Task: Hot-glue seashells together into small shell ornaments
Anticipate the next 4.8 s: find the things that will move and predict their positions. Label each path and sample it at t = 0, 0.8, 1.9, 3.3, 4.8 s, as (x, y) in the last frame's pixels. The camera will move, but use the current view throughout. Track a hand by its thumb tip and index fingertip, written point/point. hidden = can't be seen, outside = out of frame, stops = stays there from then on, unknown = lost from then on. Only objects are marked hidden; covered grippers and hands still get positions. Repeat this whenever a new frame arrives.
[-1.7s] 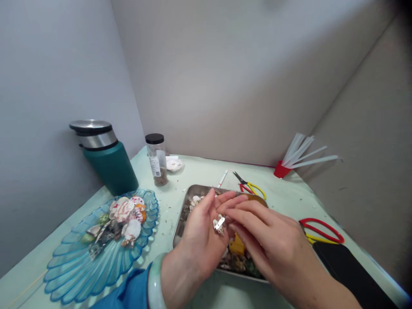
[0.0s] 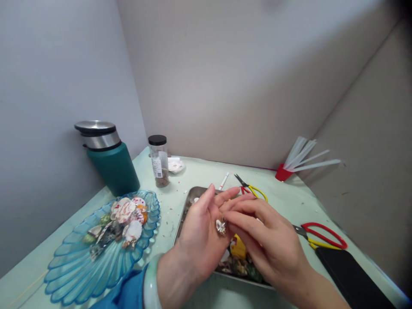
small white and brown seashell ornament: (221, 227) (224, 222) (223, 222) (244, 203) (247, 203)
left hand: (215, 186)/(238, 189) (218, 191)/(243, 193) (215, 188)/(240, 191) (242, 206)/(242, 203) (246, 204)/(239, 206)
right hand: (240, 224)/(223, 218) (241, 220)/(227, 219) (239, 222)/(227, 222) (246, 202)/(246, 204) (250, 202)/(247, 205)

